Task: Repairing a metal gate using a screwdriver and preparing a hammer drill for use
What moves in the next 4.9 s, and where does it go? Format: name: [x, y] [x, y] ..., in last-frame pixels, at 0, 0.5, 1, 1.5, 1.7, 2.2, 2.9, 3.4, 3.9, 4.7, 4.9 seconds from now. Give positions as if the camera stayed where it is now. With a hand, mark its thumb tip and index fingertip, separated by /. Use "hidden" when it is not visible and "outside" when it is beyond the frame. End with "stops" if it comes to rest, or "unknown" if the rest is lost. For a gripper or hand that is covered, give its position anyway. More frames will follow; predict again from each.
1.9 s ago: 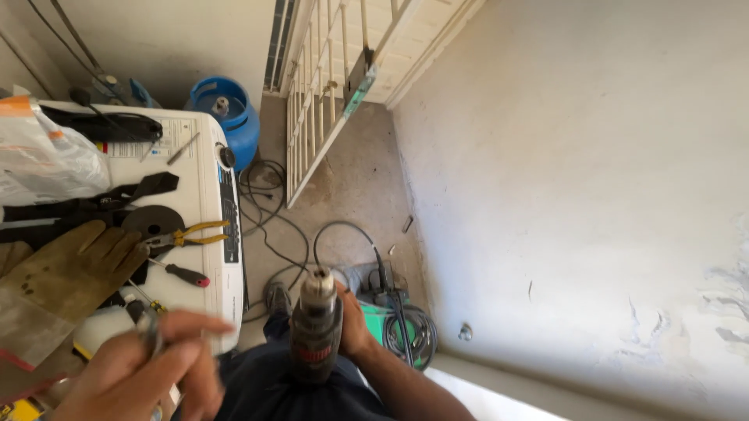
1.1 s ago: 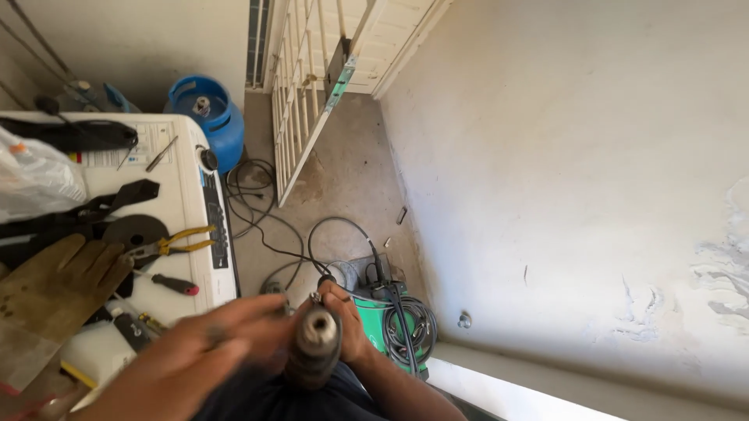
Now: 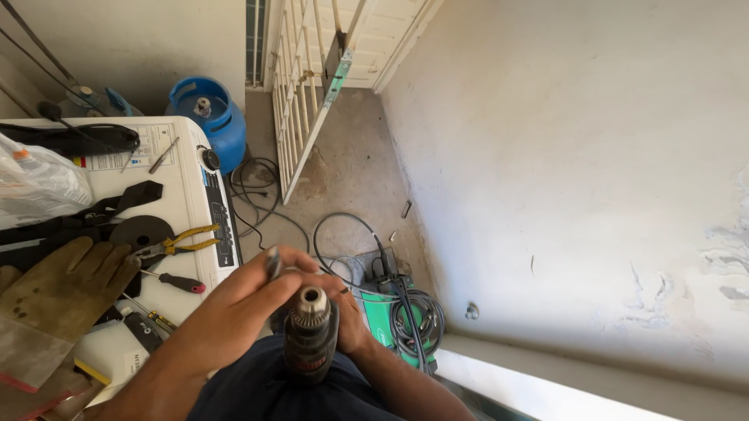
black and red hammer drill: [310, 339] [306, 338] [298, 345] [281, 381] [289, 369] [322, 365] [371, 375] [352, 374] [366, 391] [355, 384] [346, 381]
large steel drill bit: [274, 264] [277, 248] [292, 267] [252, 277] [284, 288] [292, 307] [330, 259] [341, 243] [375, 262] [371, 261] [364, 256]
metal chuck key: hidden hidden hidden hidden hidden hidden hidden [368, 363] [422, 344] [422, 333] [425, 340]
left hand: [290, 272]/[312, 272] [301, 246]/[311, 249] [311, 286]/[323, 293] [298, 295]/[287, 327] [330, 327]/[316, 352] [360, 363]/[360, 345] [378, 345]/[384, 332] [369, 329]/[372, 328] [371, 343]/[392, 339] [370, 346]/[370, 308] [360, 343]/[370, 308]
right hand: [326, 285]/[298, 284] [321, 283]/[324, 304] [318, 291]/[299, 300] [316, 335]/[317, 295] [303, 314]/[311, 318] [312, 313]/[314, 290] [336, 345]/[330, 307] [379, 355]/[382, 374] [412, 354]/[425, 328] [400, 331]/[411, 333] [392, 325]/[391, 338]

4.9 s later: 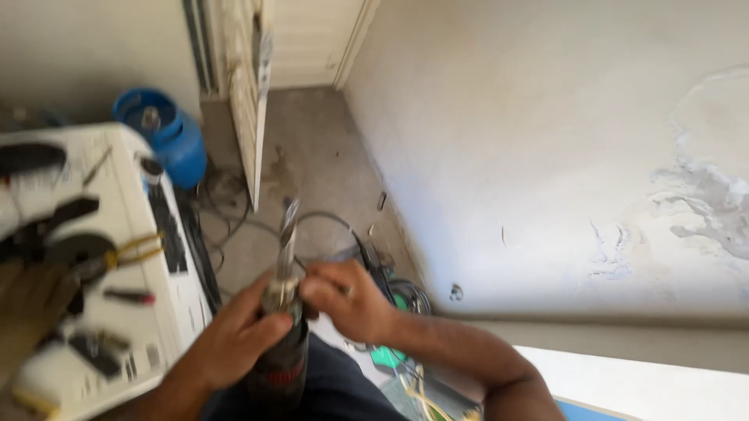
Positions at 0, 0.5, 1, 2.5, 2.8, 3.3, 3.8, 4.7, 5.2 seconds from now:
black and red hammer drill: [281, 365] [284, 372] [300, 368] [292, 367] [301, 368] [293, 367] [239, 355] [170, 354] [373, 230]
large steel drill bit: [288, 237] [287, 250] [313, 239] [305, 250] [317, 267] [304, 252] [154, 276] [23, 288] [327, 106]
metal chuck key: [341, 304] [344, 320] [329, 310] [344, 315] [360, 323] [347, 314] [345, 310] hidden hidden
left hand: [288, 323]/[306, 290] [295, 333]/[306, 305] [315, 322]/[309, 314] [300, 329]/[317, 314] [331, 344]/[326, 332] [320, 332]/[309, 323] [232, 329]/[234, 315] [125, 326]/[145, 311] [368, 148]/[383, 161]
right hand: [305, 295]/[318, 312] [315, 317]/[349, 304] [316, 324]/[353, 290] [315, 325]/[333, 287] [321, 339]/[349, 295] [307, 302]/[342, 297] [291, 296]/[325, 290] [203, 302]/[186, 291] [373, 288]/[392, 240]

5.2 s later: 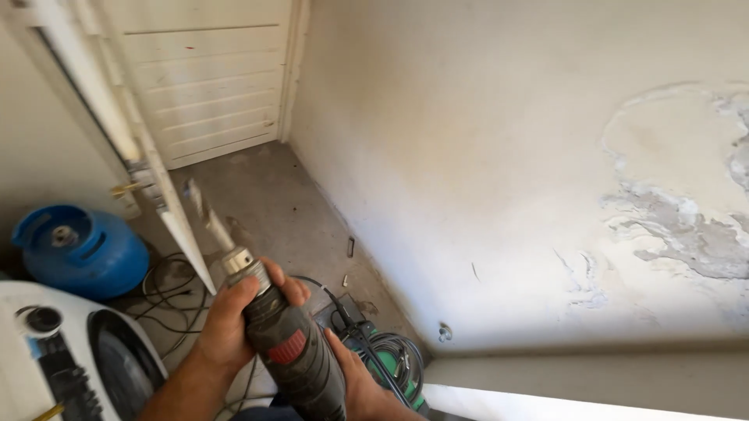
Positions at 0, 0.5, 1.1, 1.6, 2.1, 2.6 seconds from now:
black and red hammer drill: [293, 351] [363, 242] [348, 147] [331, 116] [339, 105] [368, 149]
large steel drill bit: [211, 218] [319, 130] [296, 41] [283, 25] [269, 22] [284, 56]
white barred metal gate: [129, 140] [129, 140] [129, 140] [129, 140] [129, 140] [108, 143]
left hand: [248, 281]/[275, 285] [346, 184]/[360, 192] [244, 238]/[242, 248] [217, 248]/[212, 262] unknown

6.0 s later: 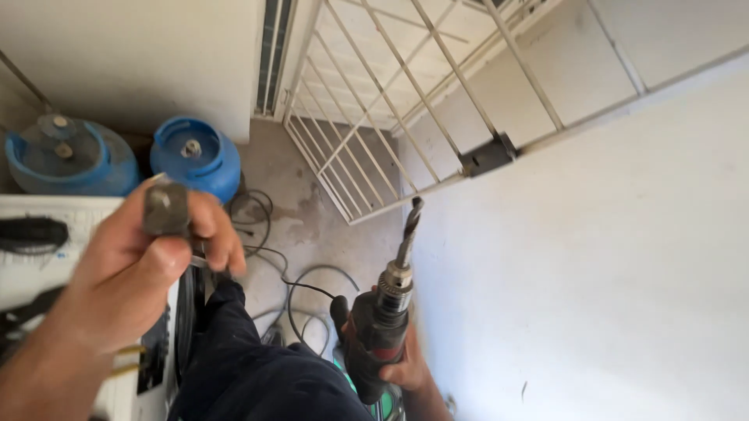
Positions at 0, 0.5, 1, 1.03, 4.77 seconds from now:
black extension cord: [250, 218] [250, 218] [250, 218] [250, 218] [67, 120]
left hand: [179, 244]/[206, 237] [366, 383]/[363, 377] [335, 418]/[335, 417] [332, 410]/[333, 414] outside

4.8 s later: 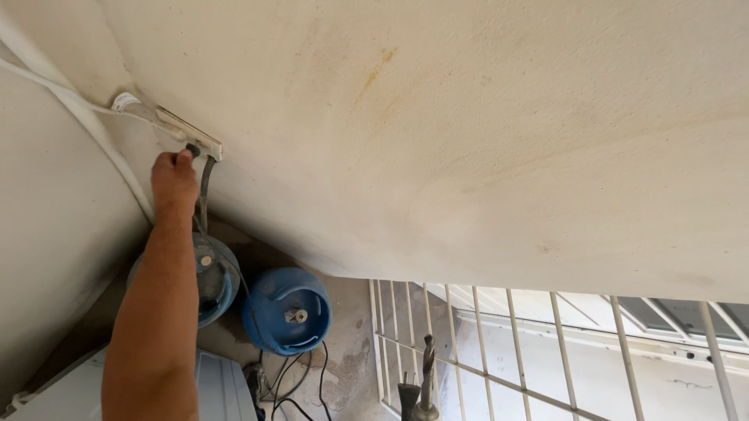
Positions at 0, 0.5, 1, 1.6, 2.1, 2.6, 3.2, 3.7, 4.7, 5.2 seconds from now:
black extension cord: [217, 251] [247, 297] [290, 368] [290, 368] [290, 368] [290, 368] [290, 368] outside [315, 378] outside
left hand: [184, 153]/[189, 161] [209, 165]/[185, 175] outside outside outside outside outside outside [316, 360]/[325, 362] outside

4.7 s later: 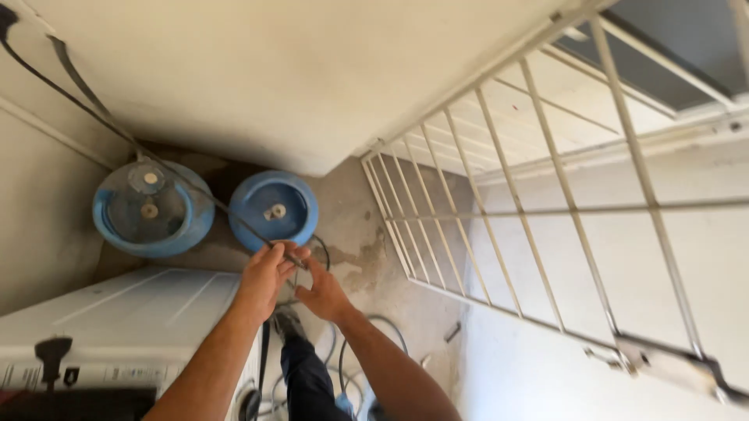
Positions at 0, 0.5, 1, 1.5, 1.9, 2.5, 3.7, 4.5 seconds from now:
black extension cord: [284, 254] [309, 331] [377, 393] [463, 391] outside outside outside outside
left hand: [276, 237]/[288, 237] [302, 345]/[302, 325] [384, 377]/[389, 373] outside/[412, 418] outside outside outside outside
right hand: [300, 287]/[299, 259] [309, 344]/[308, 341] [346, 406]/[330, 382] [512, 409]/[483, 419] outside outside outside outside

